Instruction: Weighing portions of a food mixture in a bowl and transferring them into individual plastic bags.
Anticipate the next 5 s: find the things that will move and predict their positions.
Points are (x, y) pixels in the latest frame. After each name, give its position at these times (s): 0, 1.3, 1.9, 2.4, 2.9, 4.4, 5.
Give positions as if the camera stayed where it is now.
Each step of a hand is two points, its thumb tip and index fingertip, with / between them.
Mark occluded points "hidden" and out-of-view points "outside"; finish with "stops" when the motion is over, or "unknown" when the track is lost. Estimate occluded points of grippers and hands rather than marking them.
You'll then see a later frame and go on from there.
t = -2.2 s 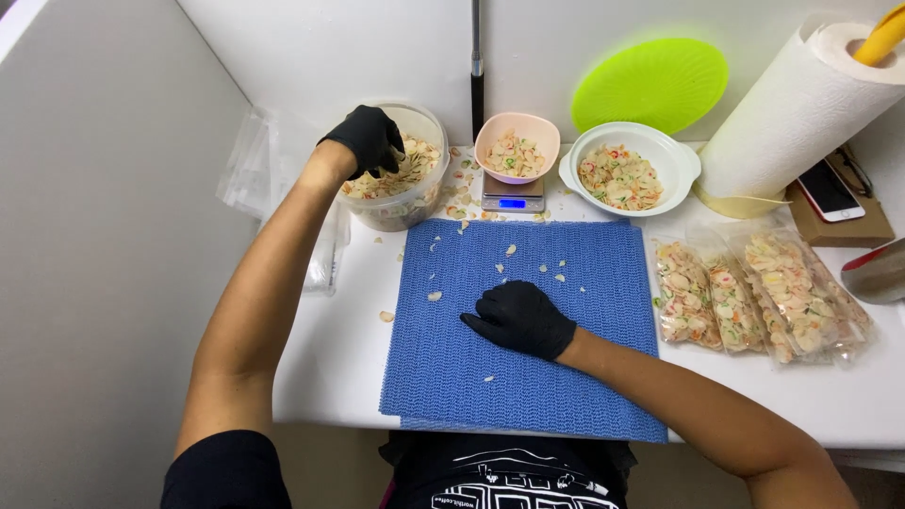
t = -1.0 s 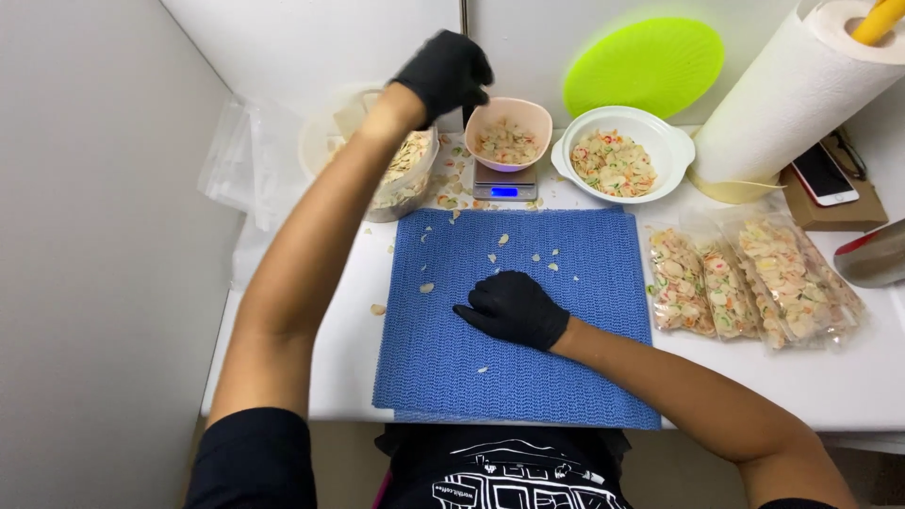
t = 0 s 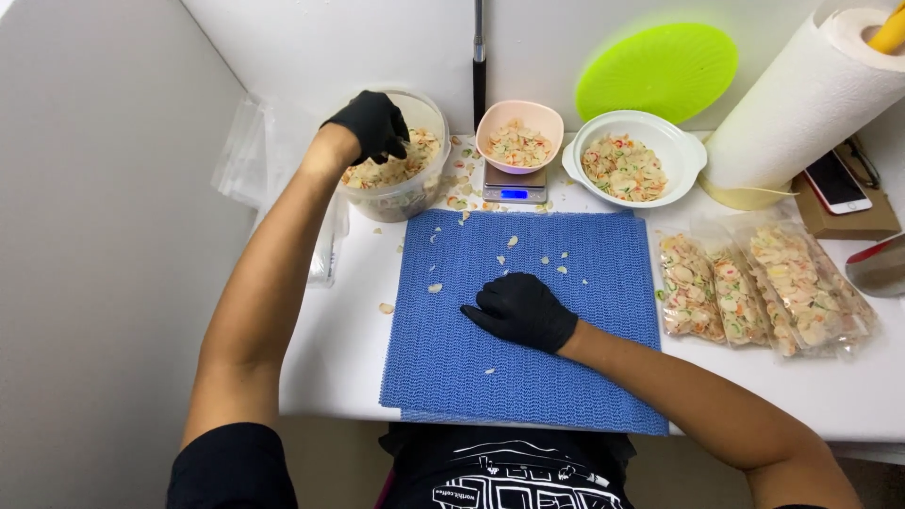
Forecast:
left hand: (407, 164)/(404, 148) (502, 109)/(510, 89) (414, 134)/(406, 107) (407, 180)/(410, 142) (402, 150)/(404, 137) (527, 123)/(534, 115) (500, 108)/(518, 107)

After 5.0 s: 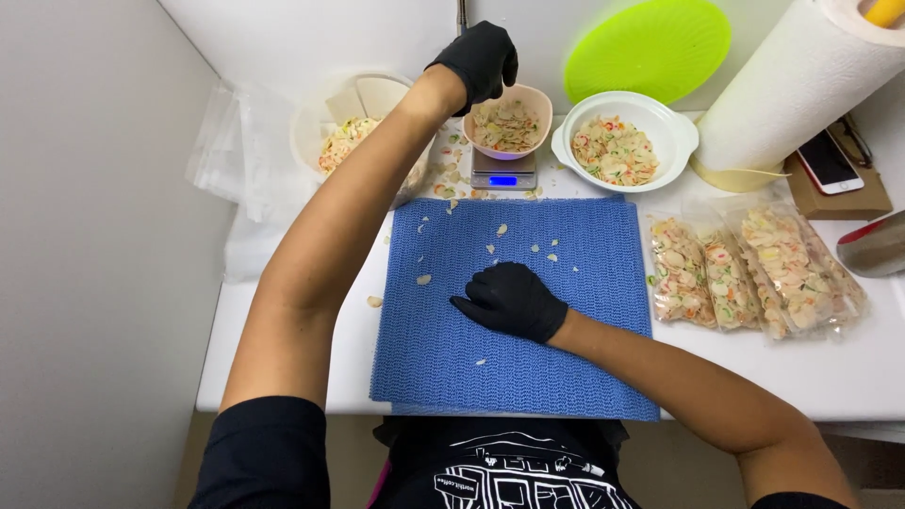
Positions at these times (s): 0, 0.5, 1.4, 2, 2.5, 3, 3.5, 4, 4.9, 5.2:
left hand: (486, 89)/(505, 88) (645, 155)/(652, 116) (645, 126)/(642, 128) (531, 92)/(546, 87) (531, 76)/(545, 64) (529, 81)/(541, 76) (608, 137)/(622, 128) (645, 138)/(640, 132) (509, 97)/(512, 95) (513, 100)/(511, 92)
right hand: (451, 303)/(482, 309) (458, 301)/(473, 304) (456, 308)/(481, 308) (456, 301)/(486, 306) (455, 302)/(483, 308) (455, 302)/(485, 307) (456, 299)/(483, 299) (464, 306)/(467, 279) (453, 298)/(480, 303) (452, 297)/(481, 304)

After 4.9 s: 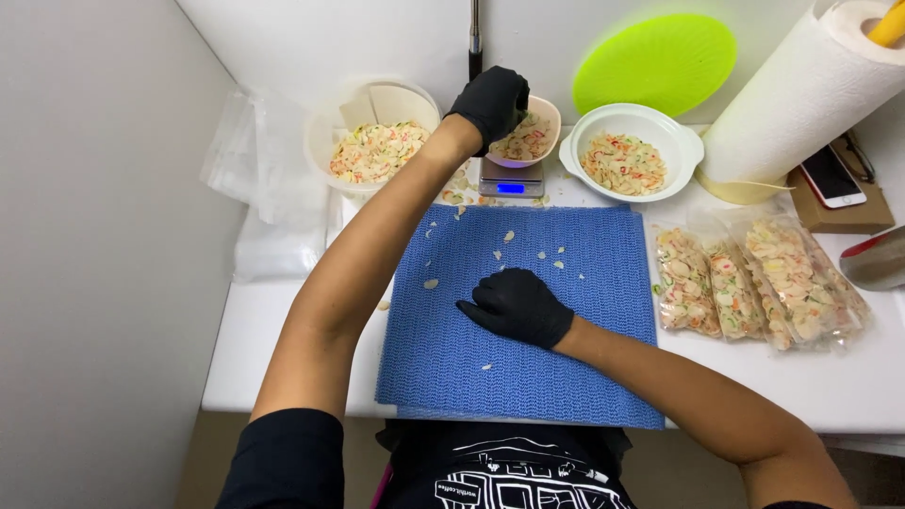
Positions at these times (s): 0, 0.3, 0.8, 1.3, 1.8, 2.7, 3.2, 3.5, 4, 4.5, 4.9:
left hand: (517, 110)/(521, 109) (521, 113)/(520, 105) (546, 123)/(536, 112) (480, 202)/(479, 189) (482, 204)/(480, 196) (481, 203)/(478, 196) (480, 201)/(481, 190) (491, 201)/(479, 193) (499, 218)/(468, 231) stops
right hand: (459, 307)/(486, 312) (458, 306)/(486, 313) (457, 305)/(486, 312) (456, 303)/(488, 308) (457, 302)/(488, 309) (458, 303)/(488, 308) (459, 304)/(489, 306) (458, 303)/(489, 309) (520, 212)/(541, 223) (521, 177)/(525, 146) (516, 163)/(518, 162)

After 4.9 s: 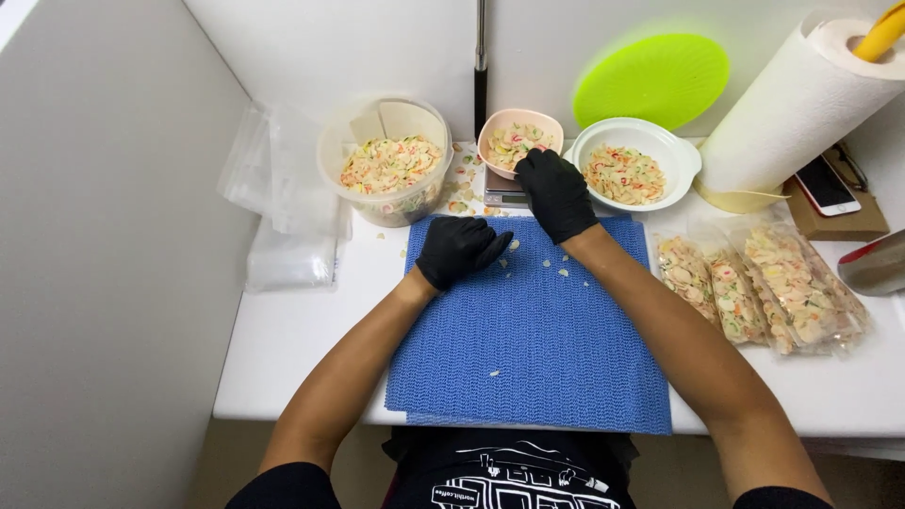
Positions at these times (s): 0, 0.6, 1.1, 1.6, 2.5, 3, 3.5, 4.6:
small pink bowl: (520, 141) (528, 226) (526, 232) (526, 232) (526, 232) (524, 225) (524, 228) (531, 235)
left hand: (510, 234)/(478, 249) (478, 218)/(456, 241) (521, 234)/(522, 183) (535, 274)/(615, 231) (380, 106)/(379, 110) (426, 162)/(412, 156) (282, 152)/(270, 141) (536, 185)/(539, 110)
right hand: (522, 177)/(525, 176) (547, 268)/(542, 263) (513, 262)/(523, 203) (498, 242)/(465, 140) (543, 201)/(552, 211) (519, 274)/(523, 264) (514, 276)/(522, 266) (551, 172)/(562, 132)

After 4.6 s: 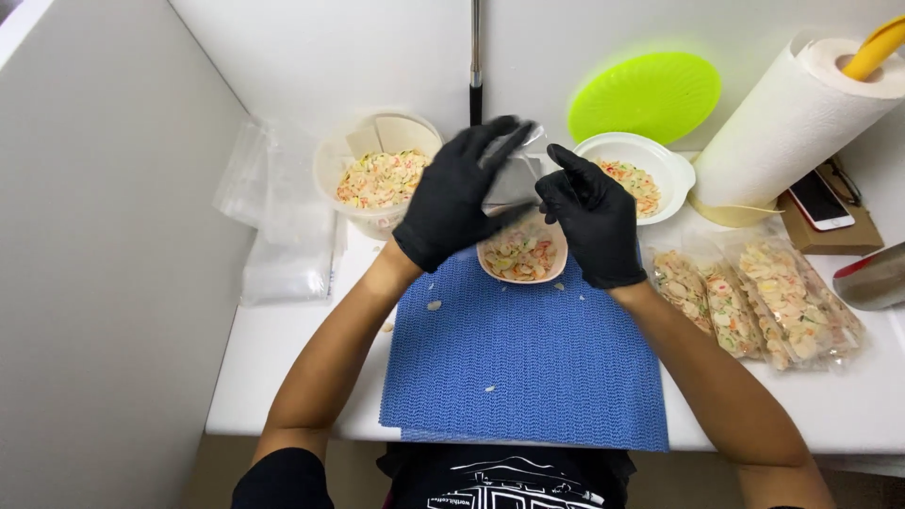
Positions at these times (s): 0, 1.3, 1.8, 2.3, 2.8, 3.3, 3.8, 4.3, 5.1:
clear plastic bag: (519, 167) (471, 239) (466, 227) (467, 258) (473, 250) (441, 234) (464, 238) (474, 243) (480, 245)
left hand: (528, 200)/(529, 128) (516, 210)/(541, 169) (501, 233)/(522, 202) (518, 251)/(523, 218) (529, 257)/(525, 219) (485, 233)/(472, 188) (488, 268)/(468, 198) (498, 271)/(482, 206) (502, 267)/(488, 199)
right hand: (543, 187)/(553, 148) (519, 197)/(539, 199) (529, 201)/(524, 203) (508, 234)/(501, 228) (500, 258)/(486, 236) (563, 200)/(577, 172) (550, 238)/(553, 216) (562, 240)/(567, 214) (538, 246)/(534, 235)

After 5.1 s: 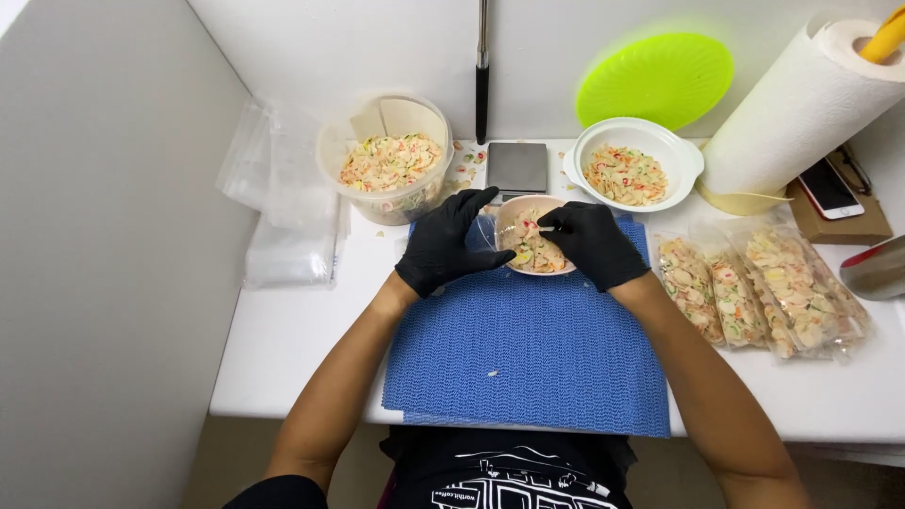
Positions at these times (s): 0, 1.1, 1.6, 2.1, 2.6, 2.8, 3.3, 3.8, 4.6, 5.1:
right hand: (545, 233)/(541, 222) (552, 209)/(556, 200) (525, 206)/(528, 198) (519, 239)/(520, 230) (540, 217)/(545, 208) (526, 217)/(530, 209) (533, 239)/(533, 224) (537, 219)/(542, 212) (543, 223)/(545, 217) (536, 239)/(535, 226)

